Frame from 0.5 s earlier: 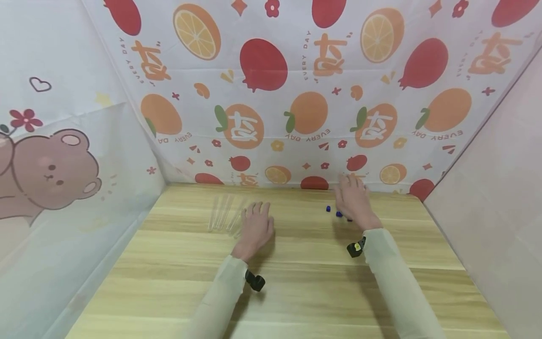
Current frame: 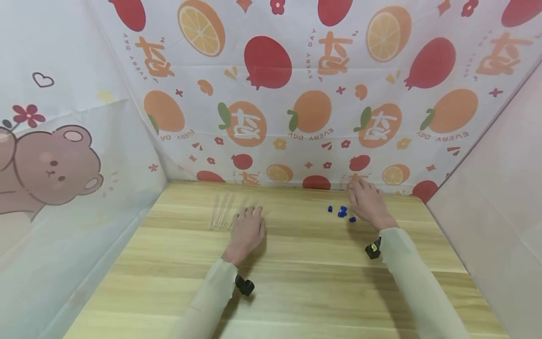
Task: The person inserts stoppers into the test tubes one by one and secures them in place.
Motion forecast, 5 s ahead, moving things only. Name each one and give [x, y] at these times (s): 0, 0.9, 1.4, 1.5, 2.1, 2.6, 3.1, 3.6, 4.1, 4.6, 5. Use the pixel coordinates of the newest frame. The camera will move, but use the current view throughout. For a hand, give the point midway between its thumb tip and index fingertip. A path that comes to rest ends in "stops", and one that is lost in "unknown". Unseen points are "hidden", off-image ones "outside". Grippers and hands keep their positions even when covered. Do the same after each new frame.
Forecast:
blue stopper: [352, 219] [352, 219] [352, 219] [352, 219] [351, 217] [352, 213] [353, 205] [353, 198] [351, 200] [346, 198] [341, 197]
left hand: [248, 215] [226, 221] [215, 226] [214, 227] [212, 226] [218, 221] [228, 220] [233, 223] [235, 229] stops
right hand: [337, 185] [342, 206] [339, 218] [339, 218] [339, 219] [340, 216] [342, 208] [340, 202] [337, 202] [333, 201] [328, 199]

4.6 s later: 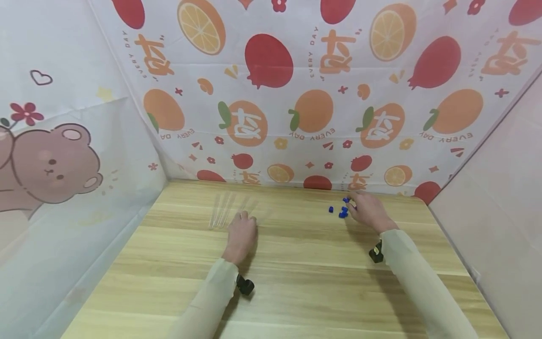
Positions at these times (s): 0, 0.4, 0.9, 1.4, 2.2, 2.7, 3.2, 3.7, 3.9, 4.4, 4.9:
clear test tube: [258, 221] [259, 221] [263, 218] [266, 211] [271, 209] [273, 207] [278, 207] [285, 211] stops
blue stopper: [346, 200] [342, 198] [337, 197] [333, 194] [325, 193] [317, 195] [312, 199] [311, 205] stops
left hand: [237, 229] [238, 227] [241, 221] [245, 216] [249, 211] [250, 210] [255, 210] [258, 214] stops
right hand: [333, 202] [328, 200] [325, 199] [320, 195] [312, 196] [304, 199] [298, 203] [298, 207] [297, 208] [295, 208] [292, 209]

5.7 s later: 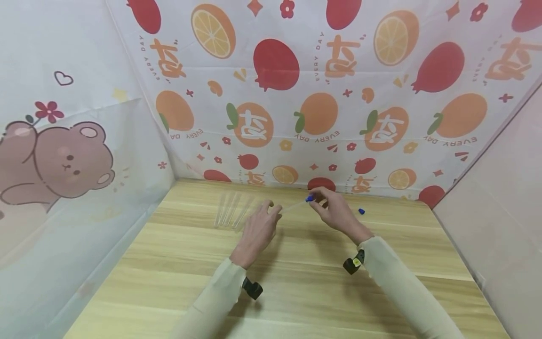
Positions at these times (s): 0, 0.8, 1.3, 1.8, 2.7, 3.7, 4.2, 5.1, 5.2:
clear test tube: [290, 207] [290, 203] [292, 200] [293, 201] [290, 200] [302, 204] [305, 208] [308, 212] [308, 213]
blue stopper: [310, 199] [308, 192] [308, 186] [310, 186] [308, 185] [315, 178] [313, 181] [315, 189] [315, 190]
left hand: [266, 213] [269, 211] [272, 209] [274, 210] [272, 209] [285, 216] [288, 222] [292, 228] [292, 228]
right hand: [295, 199] [292, 195] [289, 190] [291, 189] [290, 187] [297, 180] [297, 183] [300, 191] [300, 191]

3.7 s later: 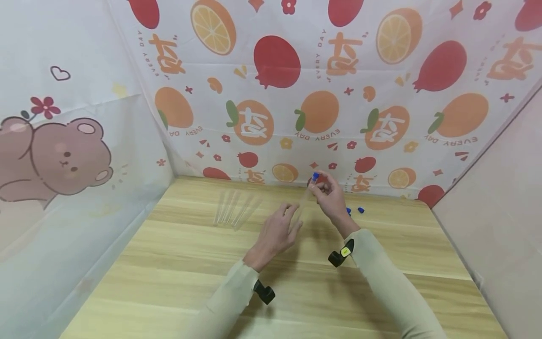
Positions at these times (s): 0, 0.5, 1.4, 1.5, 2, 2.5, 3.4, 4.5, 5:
clear test tube: [304, 202] [306, 207] [309, 212] [309, 212] [310, 216] [310, 221] stops
blue stopper: [316, 176] [314, 180] [315, 188] [315, 188] [314, 192] [313, 198] [314, 203] stops
left hand: [286, 214] [289, 221] [293, 226] [293, 227] [294, 229] [293, 232] [296, 235] [296, 236] [290, 232]
right hand: [298, 178] [298, 182] [300, 189] [300, 189] [303, 193] [304, 200] [303, 202] [308, 199] [321, 190]

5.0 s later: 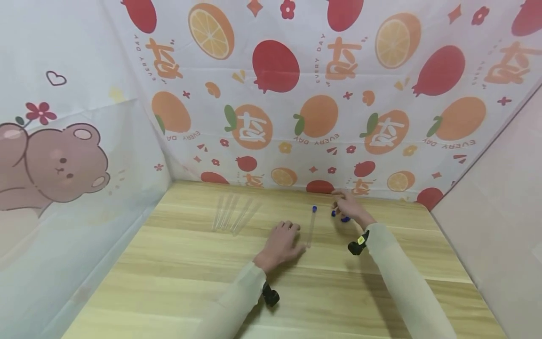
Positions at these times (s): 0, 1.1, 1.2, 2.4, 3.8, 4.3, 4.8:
blue stopper: [347, 213] [347, 213] [347, 213] [345, 217] [340, 210] [337, 209] [335, 207]
left hand: [289, 237] [257, 238] [255, 238] [246, 238] [232, 224] [230, 220] [230, 225]
right hand: [321, 195] [331, 214] [331, 214] [326, 223] [328, 210] [326, 207] [322, 206]

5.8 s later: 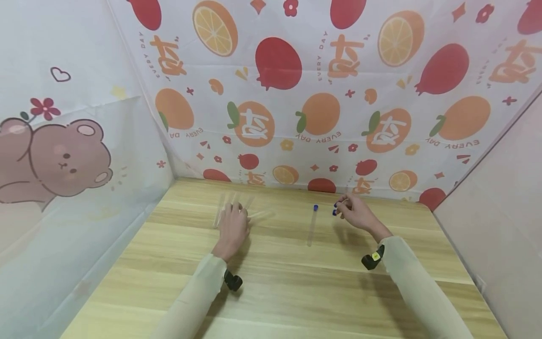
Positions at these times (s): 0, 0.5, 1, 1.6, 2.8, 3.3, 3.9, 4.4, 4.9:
clear test tube: [255, 218] [258, 215] [261, 213] [267, 211] [274, 206] [276, 205] [280, 204] stops
blue stopper: [336, 204] [336, 204] [334, 200] [328, 195] [319, 188] [315, 186] [307, 187] [302, 189] [299, 193]
left hand: [232, 218] [236, 218] [242, 217] [248, 216] [255, 212] [257, 213] stops
right hand: [324, 204] [323, 203] [322, 200] [316, 194] [305, 188] [301, 186] [294, 188] [290, 190] [286, 194]

